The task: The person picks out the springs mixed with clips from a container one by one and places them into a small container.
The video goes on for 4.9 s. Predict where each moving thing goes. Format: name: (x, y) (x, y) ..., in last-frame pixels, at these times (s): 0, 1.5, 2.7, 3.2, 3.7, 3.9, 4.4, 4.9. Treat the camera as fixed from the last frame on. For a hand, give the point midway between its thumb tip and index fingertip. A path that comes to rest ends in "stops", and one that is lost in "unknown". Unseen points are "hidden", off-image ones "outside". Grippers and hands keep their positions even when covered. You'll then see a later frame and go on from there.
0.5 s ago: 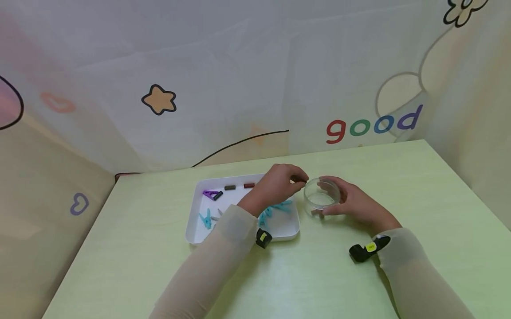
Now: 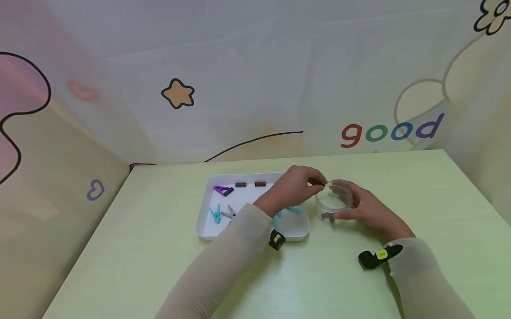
small dark spring: (320, 184) (328, 191) (328, 194) (324, 206) stops
left hand: (323, 185) (332, 189) (332, 192) (332, 191) (329, 189) (328, 188) (323, 182) (316, 178)

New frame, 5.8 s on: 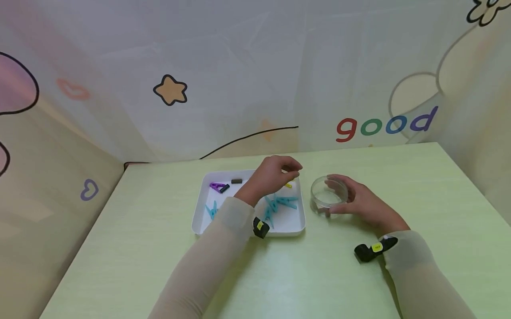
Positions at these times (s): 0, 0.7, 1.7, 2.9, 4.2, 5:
left hand: (300, 171) (291, 171) (285, 174) (282, 178) (277, 182) (276, 184)

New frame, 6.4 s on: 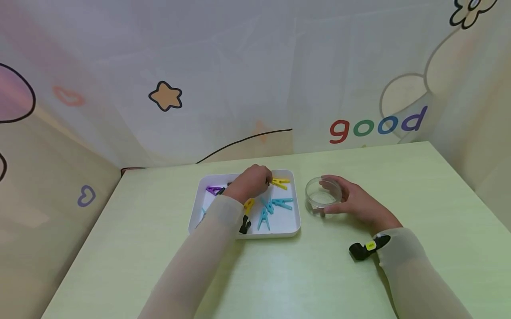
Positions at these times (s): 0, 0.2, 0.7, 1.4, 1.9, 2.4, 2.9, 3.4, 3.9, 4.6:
brown spring: (268, 183) (270, 182) (270, 180) (274, 180) (277, 180) (281, 181) (286, 181) (290, 181) (295, 181) (305, 183)
left hand: (273, 183) (274, 183) (275, 182) (278, 181) (281, 181) (287, 183) (292, 182) (296, 181) (300, 181) (310, 183)

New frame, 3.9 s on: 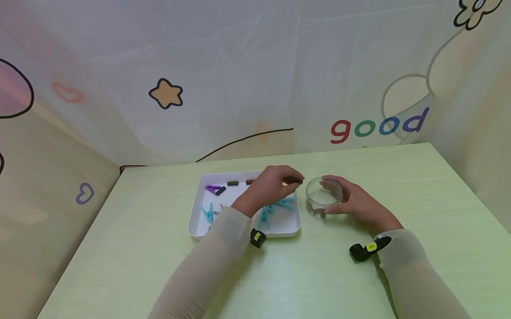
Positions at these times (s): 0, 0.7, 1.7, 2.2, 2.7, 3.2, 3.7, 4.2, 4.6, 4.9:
brown spring: (295, 181) (306, 183) (314, 188) (315, 189) (324, 193) stops
left hand: (301, 181) (310, 184) (317, 189) (317, 189) (316, 189) (314, 188) (310, 186) (305, 184) (302, 182) (301, 181)

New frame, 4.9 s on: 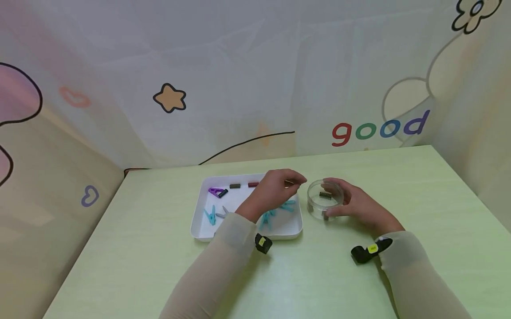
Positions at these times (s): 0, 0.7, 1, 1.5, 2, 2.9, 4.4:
left hand: (302, 183) (295, 178) (289, 176) (283, 173) (277, 173) (269, 176) (264, 184)

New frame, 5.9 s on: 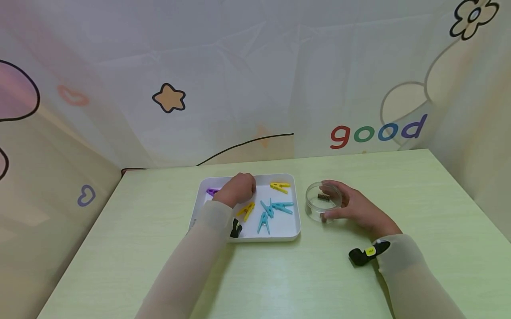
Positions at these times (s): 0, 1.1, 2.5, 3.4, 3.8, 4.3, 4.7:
red spring: hidden (258, 186) (272, 188) (285, 190) (293, 191) (301, 192) (306, 192)
left hand: (258, 191) (262, 187) (278, 187) (291, 189) (299, 191) (306, 191) (310, 192)

